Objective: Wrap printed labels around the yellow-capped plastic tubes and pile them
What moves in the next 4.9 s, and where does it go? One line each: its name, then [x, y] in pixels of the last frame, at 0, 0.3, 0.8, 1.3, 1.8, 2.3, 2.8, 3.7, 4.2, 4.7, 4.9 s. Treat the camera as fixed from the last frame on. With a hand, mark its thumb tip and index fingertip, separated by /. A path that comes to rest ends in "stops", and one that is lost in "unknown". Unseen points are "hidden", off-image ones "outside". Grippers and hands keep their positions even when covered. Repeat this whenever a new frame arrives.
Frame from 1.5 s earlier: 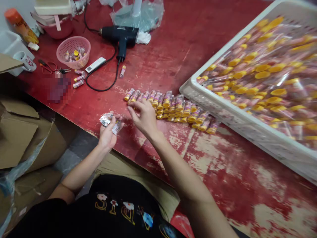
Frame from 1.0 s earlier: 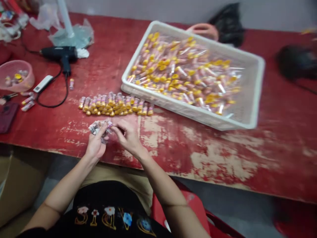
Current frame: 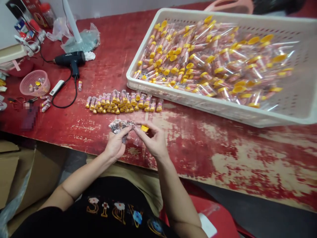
stack of printed labels: [121, 128] [119, 130] [116, 131] [119, 133] [116, 134] [117, 132] [116, 137] [79, 132] [86, 124] [106, 119] [111, 123]
yellow-capped plastic tube: [143, 130] [141, 136] [142, 140] [148, 139] [146, 139] [137, 144] [129, 139] [88, 108] hidden hidden hidden
left hand: [132, 125]/[127, 122] [126, 126]/[122, 127] [122, 123]/[118, 126] [127, 125]/[121, 129] [120, 124]/[118, 131] [126, 130]/[122, 129] [129, 139]/[126, 136] [81, 125]/[82, 122] [90, 118]/[90, 119] [113, 115]/[112, 116] [121, 117]/[118, 119]
right hand: [137, 128]/[137, 122] [135, 130]/[132, 129] [140, 132]/[137, 129] [146, 136]/[146, 136] [146, 135]/[141, 132] [144, 154]/[142, 139] [135, 146]/[137, 139] [89, 108]/[89, 110] [139, 70]/[145, 71] unknown

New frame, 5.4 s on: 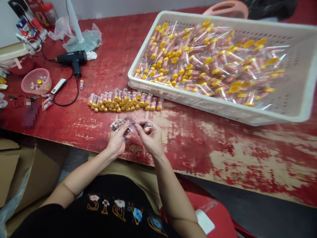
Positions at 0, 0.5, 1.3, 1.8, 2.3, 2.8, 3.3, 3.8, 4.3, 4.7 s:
stack of printed labels: [122, 126] [127, 125] [126, 130] [122, 134] [105, 130] [81, 127] [98, 121] [114, 127] [120, 129] [119, 129]
yellow-capped plastic tube: [148, 127] [153, 125] [142, 135] [135, 135] [115, 127] [108, 101] hidden hidden hidden hidden
yellow-capped plastic tube: hidden hidden hidden hidden hidden hidden [138, 107] [132, 133] [145, 134] [134, 134]
left hand: [131, 122]/[126, 122] [136, 119]/[131, 123] [142, 133]/[135, 131] [140, 142]/[133, 140] [116, 132]/[115, 126] [85, 121]/[84, 119] [102, 113]/[103, 117] [122, 118]/[118, 126] [128, 121]/[125, 127] [131, 129]/[127, 130]
right hand: [133, 125]/[135, 125] [147, 133]/[148, 124] [148, 148]/[151, 134] [140, 142]/[143, 136] [121, 133]/[120, 128] [107, 95]/[105, 92] [138, 97]/[135, 104] [136, 124]/[130, 129] [148, 138]/[148, 130] [137, 147]/[139, 134]

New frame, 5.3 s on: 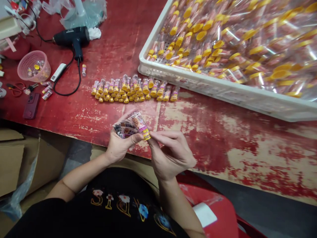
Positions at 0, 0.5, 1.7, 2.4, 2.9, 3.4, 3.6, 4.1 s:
stack of printed labels: [126, 128] [108, 122] [100, 113] [125, 121] [130, 122] [127, 120] [130, 124] [134, 128]
yellow-capped plastic tube: [143, 128] [121, 119] hidden hidden hidden hidden hidden hidden
yellow-capped plastic tube: hidden hidden [158, 48] [146, 122] [165, 132] [150, 130] stops
left hand: [145, 134]/[135, 109] [123, 126]/[117, 108] [107, 106]/[107, 108] [134, 111]/[129, 116] [138, 112]/[135, 116] [145, 119]/[137, 117] [151, 126]/[142, 121] [158, 140]/[147, 127]
right hand: [147, 136]/[152, 133] [128, 126]/[126, 123] [159, 43]/[154, 48] [146, 117]/[141, 121] [163, 135]/[175, 126] [159, 148]/[162, 141] [157, 144]/[168, 133] [157, 137]/[166, 133]

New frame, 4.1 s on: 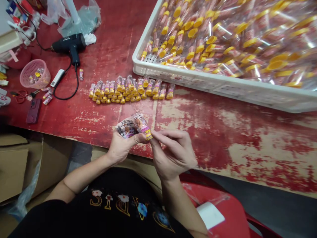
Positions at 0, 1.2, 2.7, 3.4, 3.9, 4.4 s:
stack of printed labels: [127, 128] [106, 117] [123, 121] [125, 124] stops
yellow-capped plastic tube: hidden [158, 55] [149, 135] [152, 130] [155, 134] [154, 133]
left hand: [149, 138]/[140, 125] [111, 109]/[110, 111] [127, 111]/[128, 112] [129, 114]/[128, 117] [130, 115]/[130, 118] [134, 115]/[132, 120]
right hand: [150, 135]/[155, 130] [141, 49]/[145, 52] [142, 137]/[148, 130] [152, 136]/[157, 128] [156, 139]/[162, 130] [154, 139]/[163, 130]

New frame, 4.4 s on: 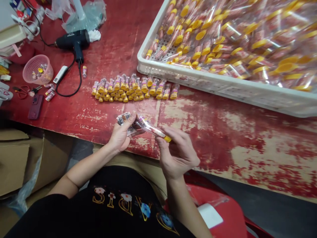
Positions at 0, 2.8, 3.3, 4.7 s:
stack of printed labels: [129, 122] [150, 120] [143, 123] [134, 125]
yellow-capped plastic tube: hidden [181, 122] [183, 136] [173, 137]
left hand: [137, 113]/[134, 118] [167, 111]/[158, 113] [154, 115]/[146, 118] [141, 116]/[135, 122]
right hand: [157, 138]/[166, 129] [177, 120]/[172, 119] [183, 139]/[188, 129] [185, 132]/[175, 130]

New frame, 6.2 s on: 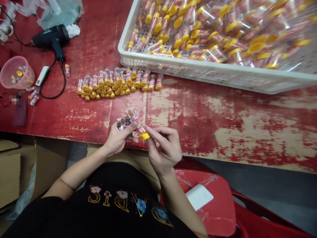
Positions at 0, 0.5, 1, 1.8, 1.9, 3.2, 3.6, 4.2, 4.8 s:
stack of printed labels: [127, 122] [129, 127] [130, 124] [113, 117] [111, 117] [121, 122] [122, 121] [121, 119] [119, 118]
yellow-capped plastic tube: hidden hidden hidden [153, 51] [161, 42] [152, 120] [149, 128] [151, 130] [140, 130]
left hand: [138, 124]/[137, 126] [144, 130]/[145, 128] [144, 126]/[145, 125] [120, 110]/[119, 113] [118, 109]/[116, 111] [124, 108]/[124, 116] [126, 109]/[125, 115] [128, 111]/[126, 116] [131, 116]/[129, 118]
right hand: [150, 136]/[151, 126] [149, 131]/[151, 127] [149, 128]/[149, 124] [156, 42]/[159, 46] [156, 40]/[163, 44] [156, 123]/[159, 109] [149, 135]/[157, 125] [149, 137]/[159, 126] [148, 140]/[144, 125]

